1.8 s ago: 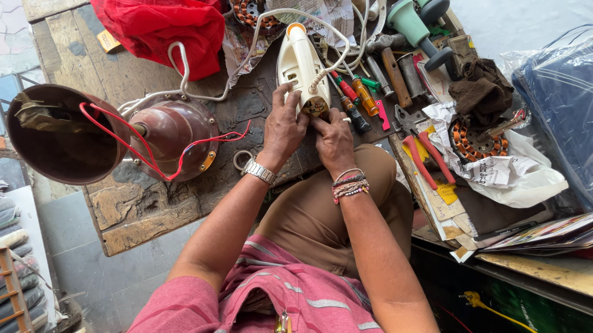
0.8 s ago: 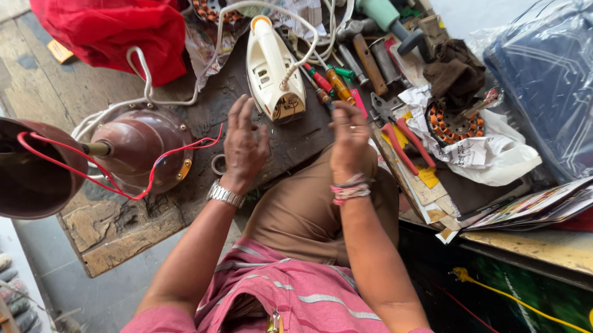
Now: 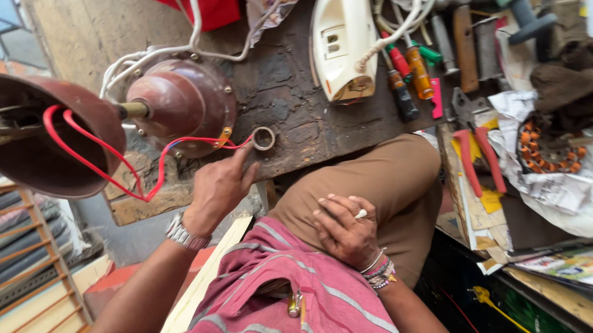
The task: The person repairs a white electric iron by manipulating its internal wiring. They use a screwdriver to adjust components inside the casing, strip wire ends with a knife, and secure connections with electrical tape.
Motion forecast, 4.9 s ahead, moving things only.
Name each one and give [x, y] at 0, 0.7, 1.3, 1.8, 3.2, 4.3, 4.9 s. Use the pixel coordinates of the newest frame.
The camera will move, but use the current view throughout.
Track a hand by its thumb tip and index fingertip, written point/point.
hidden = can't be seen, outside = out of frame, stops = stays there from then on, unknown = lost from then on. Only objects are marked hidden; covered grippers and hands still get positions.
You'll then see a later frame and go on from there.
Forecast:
white electric iron: [344, 44] [344, 44] [344, 44] [355, 41] [342, 85] [364, 9] [316, 16]
red lamp test wire: [145, 197] [158, 171] [198, 161] stops
left hand: [255, 168]/[249, 143] [263, 143]/[258, 132] [310, 75]/[313, 63] [347, 44]/[323, 28] [327, 87]/[306, 57] [359, 44]/outside outside
right hand: [317, 221]/[317, 211] [323, 216]/[321, 207] [370, 152]/[376, 137] [371, 46]/[374, 50] [354, 76]/[353, 74] [395, 108]/[405, 93] [404, 104]/[412, 91]

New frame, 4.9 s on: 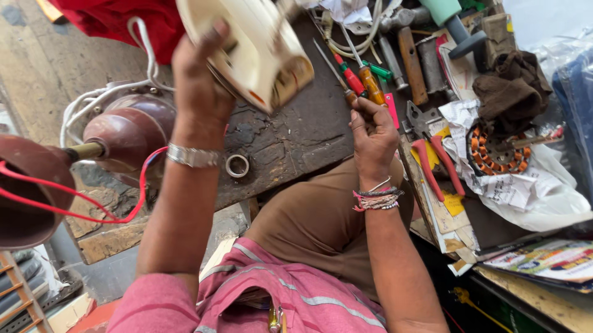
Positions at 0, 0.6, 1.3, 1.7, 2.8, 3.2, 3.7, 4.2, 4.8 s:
white electric iron: [248, 46] [253, 57] [300, 76] [298, 78] [295, 85] stops
left hand: [221, 34]/[229, 25] [231, 50]/[244, 44] [294, 75]/[272, 70] [294, 77]/[265, 71] [305, 148]/[302, 142] [309, 151]/[315, 142] [310, 158]/[316, 147] [300, 153]/[302, 142] [296, 152]/[289, 129]
right hand: [352, 114]/[357, 101] [298, 82]/[305, 74] [355, 116]/[360, 109] [347, 133]/[352, 126] [319, 154]/[319, 150] [319, 155]/[320, 150] [317, 150]/[320, 147] [313, 156]/[318, 145] [309, 152]/[309, 145]

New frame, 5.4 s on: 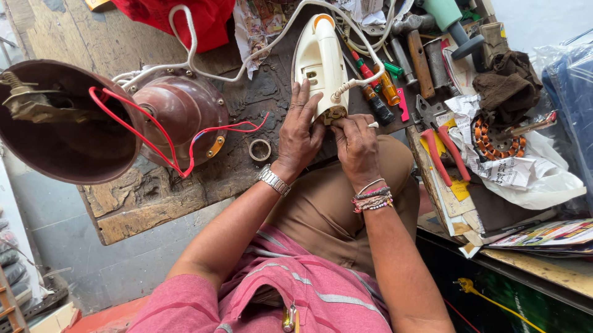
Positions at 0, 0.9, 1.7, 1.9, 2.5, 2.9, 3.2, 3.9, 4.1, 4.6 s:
white electric iron: [321, 69] [316, 68] [320, 66] [320, 61] [318, 50] stops
left hand: [319, 121]/[320, 93] [315, 119]/[315, 91] [313, 119]/[317, 90] [318, 120]/[319, 89] [319, 112]/[320, 81] stops
right hand: [333, 126]/[336, 122] [325, 114]/[322, 106] [323, 111]/[322, 107] [327, 106]/[328, 106] [333, 97]/[339, 100] [332, 100]/[337, 98] [331, 102]/[331, 92] [334, 102]/[331, 95] [338, 104]/[332, 90] [332, 105]/[330, 97]

